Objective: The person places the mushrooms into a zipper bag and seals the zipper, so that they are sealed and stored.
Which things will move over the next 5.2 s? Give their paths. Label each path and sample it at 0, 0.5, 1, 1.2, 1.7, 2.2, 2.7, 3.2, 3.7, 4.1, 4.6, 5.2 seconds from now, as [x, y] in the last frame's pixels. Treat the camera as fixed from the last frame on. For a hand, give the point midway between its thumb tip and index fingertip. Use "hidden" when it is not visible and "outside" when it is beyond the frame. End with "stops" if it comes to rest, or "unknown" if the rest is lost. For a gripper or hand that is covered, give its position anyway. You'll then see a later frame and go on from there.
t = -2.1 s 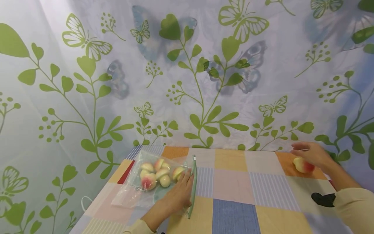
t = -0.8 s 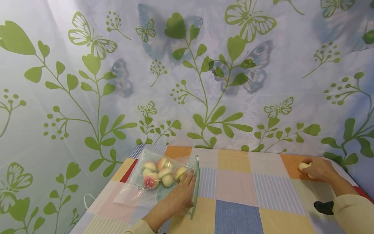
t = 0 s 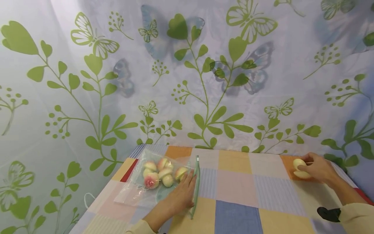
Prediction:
toy mushroom with pink-yellow cap: [302, 168] [300, 169] [290, 169] [285, 168] [277, 168] [268, 165] [260, 164] [250, 166] [240, 167] [232, 167] [224, 167] [209, 171]
right hand: [304, 164] [301, 162] [295, 164] [290, 164] [281, 164] [274, 162] [267, 163] [257, 165] [247, 165] [239, 166] [231, 166] [216, 171]

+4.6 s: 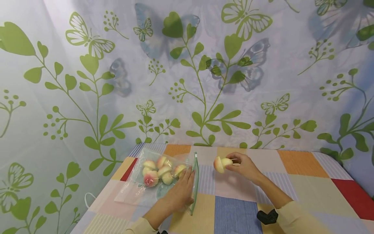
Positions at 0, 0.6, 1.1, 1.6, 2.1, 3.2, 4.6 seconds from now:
toy mushroom with pink-yellow cap: [222, 164] [208, 168] [198, 171] [195, 174] [189, 170] [182, 172] [182, 174]
right hand: [229, 163] [214, 168] [203, 170] [201, 174] [198, 171] [193, 173] [208, 164]

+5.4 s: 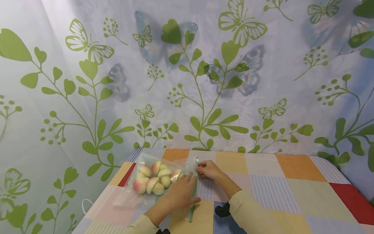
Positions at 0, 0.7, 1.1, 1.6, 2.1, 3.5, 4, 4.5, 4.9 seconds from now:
left hand: [201, 189] [195, 155] [196, 154] [192, 159] stops

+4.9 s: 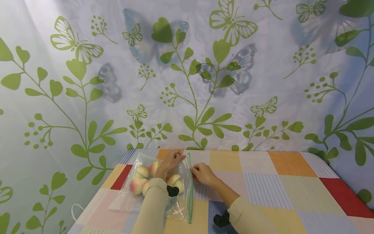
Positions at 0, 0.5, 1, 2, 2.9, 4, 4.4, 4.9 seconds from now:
right hand: [193, 173] [193, 177] [193, 180] [192, 185] [191, 189] [191, 195] [191, 200] [191, 204]

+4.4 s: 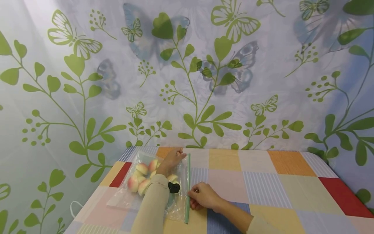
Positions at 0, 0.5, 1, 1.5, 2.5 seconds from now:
right hand: [190, 198] [191, 202] [190, 206] [191, 211] [191, 218]

